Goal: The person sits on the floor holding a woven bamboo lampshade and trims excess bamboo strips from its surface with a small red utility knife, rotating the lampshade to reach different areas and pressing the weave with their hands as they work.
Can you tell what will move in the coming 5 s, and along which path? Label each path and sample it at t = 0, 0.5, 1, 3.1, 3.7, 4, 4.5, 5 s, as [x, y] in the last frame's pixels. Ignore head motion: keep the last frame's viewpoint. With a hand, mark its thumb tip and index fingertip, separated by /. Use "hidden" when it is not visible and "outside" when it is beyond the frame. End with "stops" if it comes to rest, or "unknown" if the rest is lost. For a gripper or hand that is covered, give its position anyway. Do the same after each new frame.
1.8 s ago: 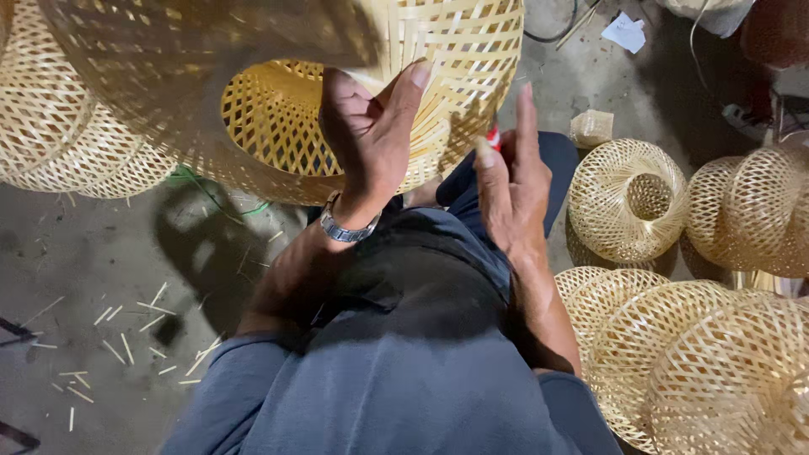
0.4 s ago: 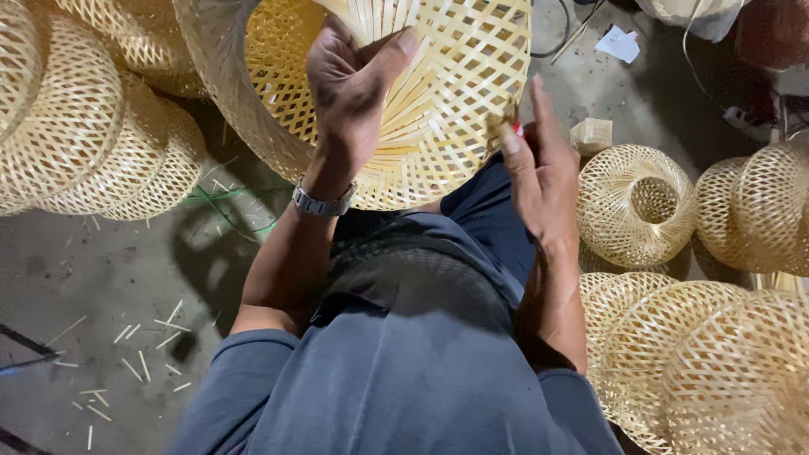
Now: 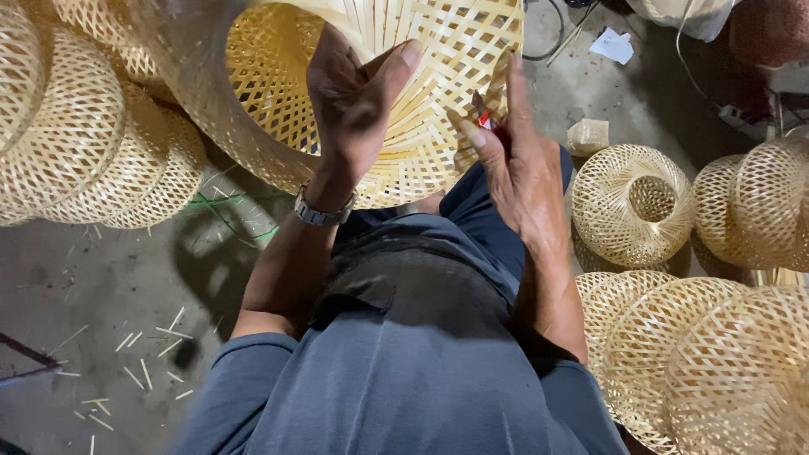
large woven bamboo lampshade: [341, 82] [342, 88] [348, 83] [376, 71] [379, 77] [385, 80] [382, 88] [367, 86]
small red utility knife: [485, 124] [524, 133] [526, 130] [501, 150] [498, 157] [492, 167] [495, 177] [475, 172]
left hand: [409, 54]/[392, 36] [411, 51]/[396, 27] [407, 34]/[398, 22] unknown
right hand: [466, 128]/[515, 54] [515, 99]/[536, 59] [515, 125]/[554, 78] [479, 136]/[492, 121] [472, 149]/[499, 123] [471, 154]/[494, 134] [472, 159]/[500, 137] [457, 160]/[480, 138]

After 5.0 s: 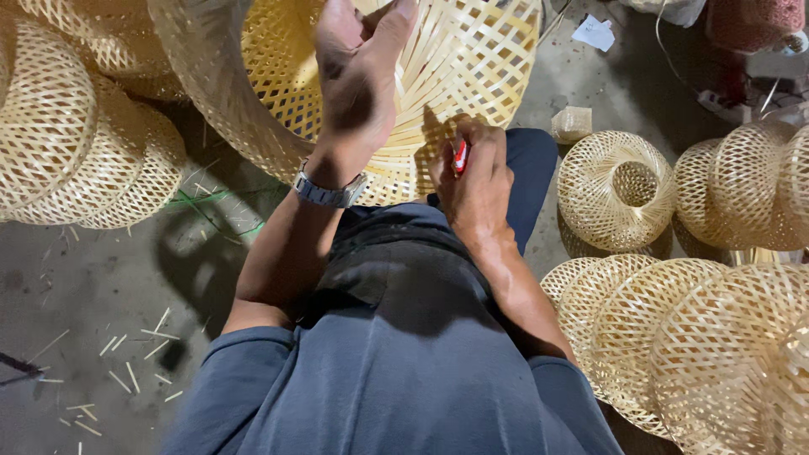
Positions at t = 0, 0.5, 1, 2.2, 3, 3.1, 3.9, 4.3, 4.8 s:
large woven bamboo lampshade: [348, 73] [349, 67] [367, 63] [370, 38] [351, 31] [348, 31] [359, 26] [381, 5] [363, 28]
small red utility knife: [460, 159] [526, 143] [526, 152] [529, 126] [497, 148] [504, 143] [516, 110] [559, 111] [529, 123]
left hand: [410, 18]/[402, 16] [376, 16]/[381, 11] [376, 24]/[384, 8] outside outside outside [421, 7]/outside [408, 15]/outside outside
right hand: [442, 148]/[464, 125] [523, 141]/[533, 103] [463, 149]/[505, 90] [474, 104]/[505, 83] [452, 130]/[475, 104] [459, 128]/[480, 102] [474, 86]/[498, 68] [521, 80]/[543, 42] [491, 99]/[511, 75]

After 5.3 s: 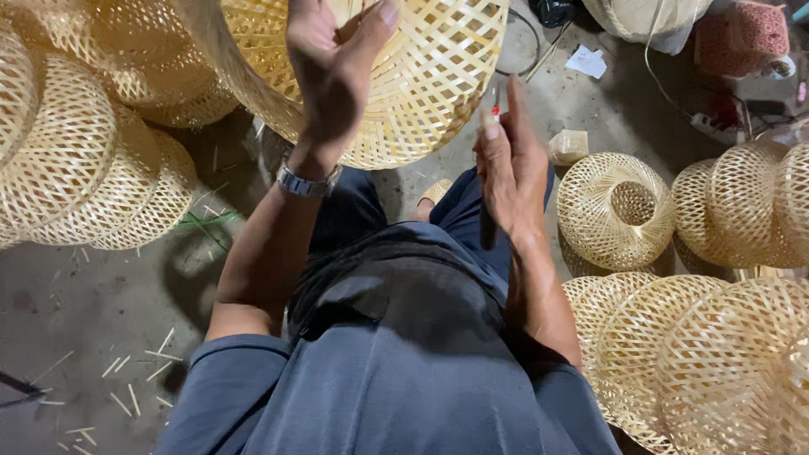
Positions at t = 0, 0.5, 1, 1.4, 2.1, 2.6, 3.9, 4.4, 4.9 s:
large woven bamboo lampshade: [344, 48] [344, 45] [360, 55] [326, 48] [379, 56] [384, 61] [355, 53] [355, 55] [328, 53]
small red utility knife: [494, 133] [492, 126] [512, 155] [577, 155] [503, 154] [488, 122] [522, 116] [507, 131] [481, 156]
left hand: [388, 10]/outside [395, 30]/outside [394, 32]/outside [370, 11]/outside [353, 27]/outside [368, 31]/outside [407, 67]/outside [406, 80]/outside [395, 35]/outside
right hand: [489, 122]/[517, 80] [481, 110]/[525, 60] [517, 110]/[533, 70] [630, 90]/[653, 54] [499, 131]/[522, 60] [481, 130]/[487, 82] [481, 105]/[509, 71] [477, 126]/[497, 86] [447, 141]/[462, 111]

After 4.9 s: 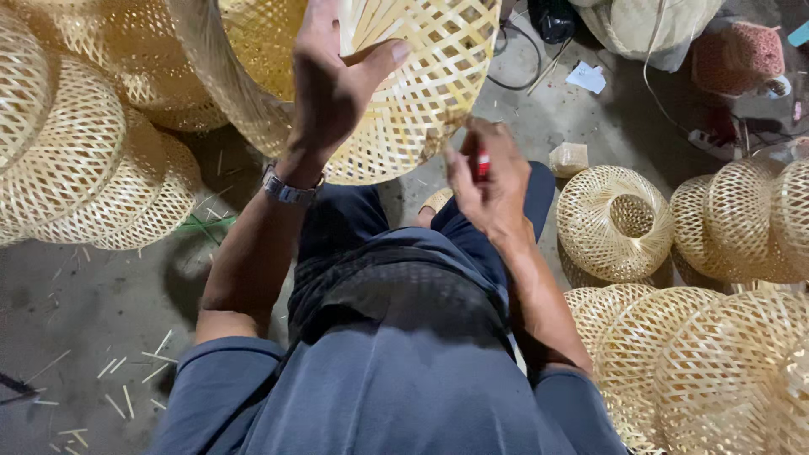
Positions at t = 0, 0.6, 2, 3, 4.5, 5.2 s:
large woven bamboo lampshade: [336, 61] [345, 61] [357, 49] [372, 60] [326, 41] [306, 39]
small red utility knife: [483, 164] [491, 145] [526, 142] [490, 154] [472, 150] [477, 151]
left hand: [402, 45]/outside [420, 60]/[389, 17] [427, 70]/[391, 6] [433, 65]/outside [384, 107]/[322, 68] [389, 108]/[318, 74]
right hand: [450, 149]/[465, 120] [447, 137]/[474, 89] [486, 112]/[517, 84] [460, 141]/[482, 107] [466, 142]/[507, 83] [484, 127]/[499, 88]

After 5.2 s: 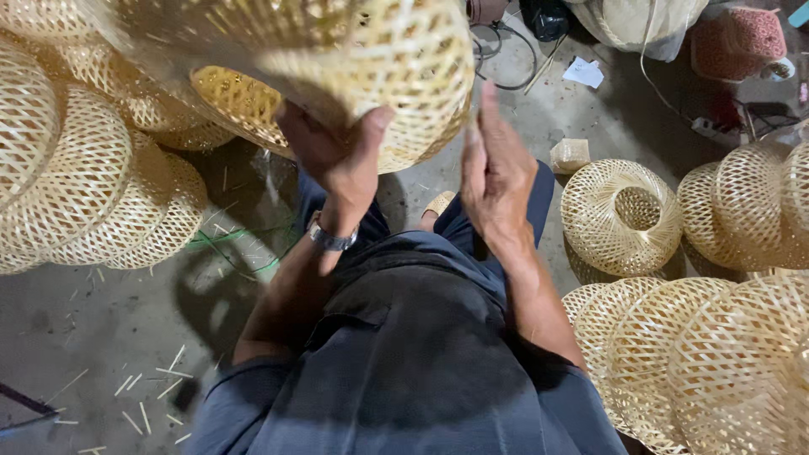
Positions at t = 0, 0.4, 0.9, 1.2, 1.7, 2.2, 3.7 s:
large woven bamboo lampshade: [297, 53] [316, 57] [287, 47] [276, 46] [296, 54] [344, 48] [390, 65]
small red utility knife: [471, 152] [519, 176] [462, 139] [462, 134] [498, 168] [501, 178] [503, 130]
left hand: [382, 115]/[312, 86] [334, 84]/[291, 60] [373, 104]/[292, 80] [378, 122]/[290, 90] [350, 77]/[299, 75] [325, 8]/outside [406, 27]/[403, 22]
right hand: [477, 128]/[489, 88] [546, 123]/[566, 85] [454, 131]/[486, 62] [454, 119]/[483, 54] [517, 100]/[531, 63] [506, 142]/[494, 143] [449, 145]/[480, 99]

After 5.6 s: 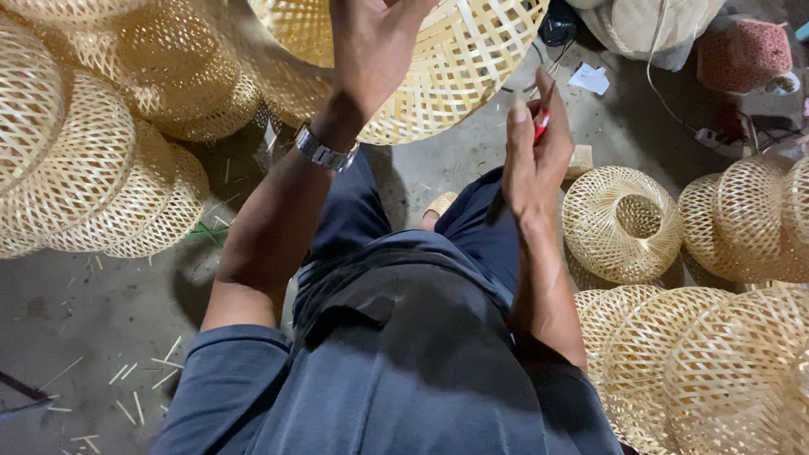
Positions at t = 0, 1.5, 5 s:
large woven bamboo lampshade: [373, 32] [360, 56] hidden
small red utility knife: [537, 126] [482, 126] [524, 155]
left hand: outside [463, 11]/[445, 2] unknown
right hand: [524, 106]/[546, 68] [457, 126]/[455, 86] [497, 135]/[522, 99]

